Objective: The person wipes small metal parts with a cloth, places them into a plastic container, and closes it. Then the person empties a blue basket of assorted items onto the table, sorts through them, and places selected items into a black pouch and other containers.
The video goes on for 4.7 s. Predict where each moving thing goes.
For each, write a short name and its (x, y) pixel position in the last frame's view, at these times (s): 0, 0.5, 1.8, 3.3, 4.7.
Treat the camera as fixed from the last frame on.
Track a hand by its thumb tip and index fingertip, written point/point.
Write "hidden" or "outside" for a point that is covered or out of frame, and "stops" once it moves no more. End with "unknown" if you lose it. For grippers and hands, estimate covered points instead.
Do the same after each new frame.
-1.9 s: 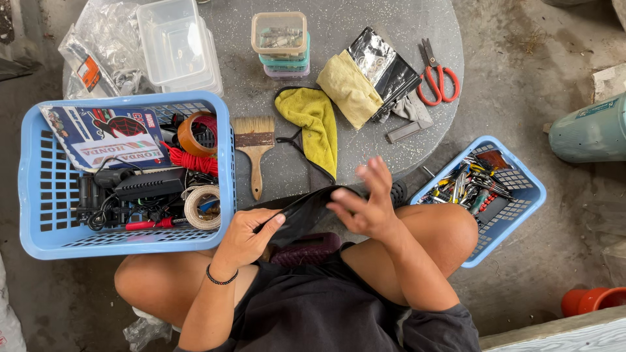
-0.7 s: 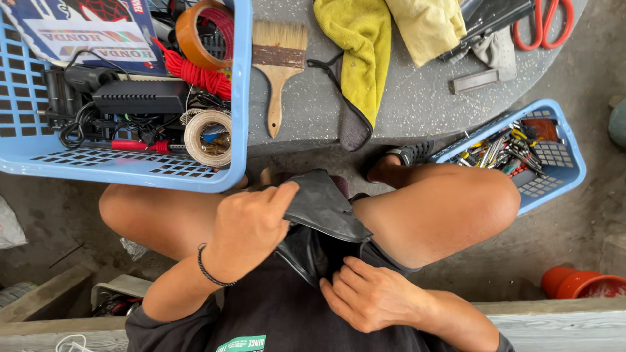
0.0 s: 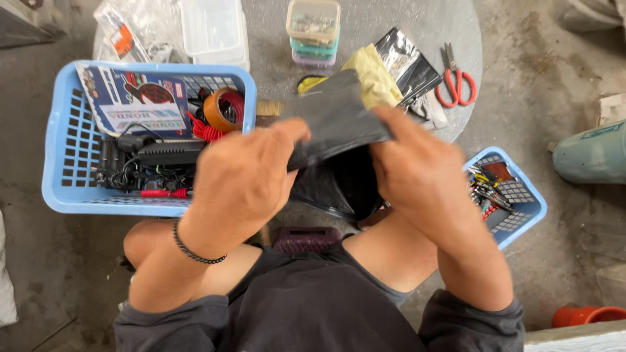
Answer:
black fabric pouch: (335, 142) (327, 135) (361, 130) (367, 168) (345, 151)
shiny black plastic packet: (406, 64) (406, 64) (406, 64) (406, 64) (454, 172)
left hand: (293, 170)/(298, 135) (296, 167)/(310, 145) (362, 176)/(375, 163) (363, 128)/(362, 105) (431, 186)/(443, 168)
right hand: (382, 153)/(376, 143) (366, 174)/(341, 149) (354, 149)/(350, 144) (436, 200)/(430, 202) (447, 190)/(460, 179)

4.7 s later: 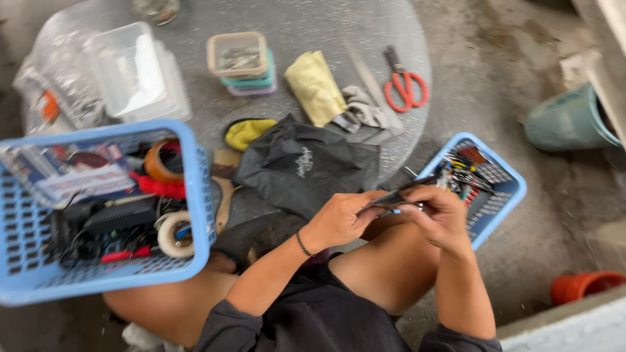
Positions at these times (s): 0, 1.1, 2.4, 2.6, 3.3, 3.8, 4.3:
shiny black plastic packet: (403, 194) (406, 191) (273, 147) (269, 151) (271, 170) (294, 157) (285, 150)
white tape roll: (177, 234) hidden (170, 149) (172, 151) (192, 216) (263, 177) (295, 179)
orange-brown tape roll: (166, 160) (166, 160) (179, 149) (181, 148) (226, 195) (280, 156) (294, 156)
left hand: (384, 211)/(392, 190) (183, 202)/(178, 190) (173, 155)/(130, 136) (174, 155)/(119, 132) (186, 215)/(199, 158) (252, 175)/(252, 142) (288, 186)/(269, 146)
right hand: (403, 208)/(413, 196) (431, 184)/(433, 171) (303, 139)/(304, 134) (300, 143)/(301, 137) (294, 162)/(288, 155) (291, 179)/(294, 149) (293, 193)/(309, 146)

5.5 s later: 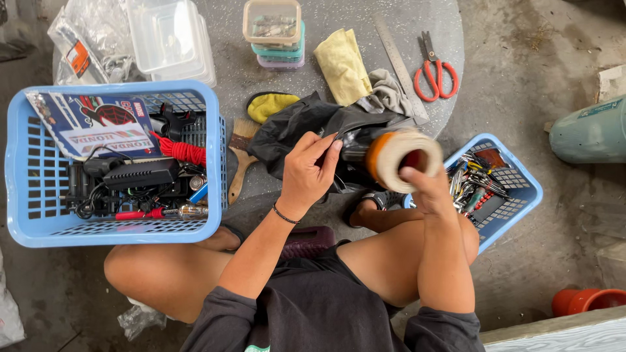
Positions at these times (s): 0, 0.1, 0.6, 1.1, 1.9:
black fabric pouch: (311, 135) (301, 134) (298, 137) (331, 121) (300, 105)
white tape roll: (409, 161) (394, 159) (369, 164) hidden hidden
orange-brown tape roll: (381, 156) (367, 161) hidden hidden hidden
left hand: (342, 145)/(341, 135) (349, 150)/(348, 139) (364, 169)/(368, 152) (367, 173)/(372, 153) (235, 165)/(218, 129)
right hand: (410, 174)/(412, 142) (389, 172)/(394, 143) (362, 170)/(373, 144) (366, 173)/(351, 174) (316, 126)/(308, 121)

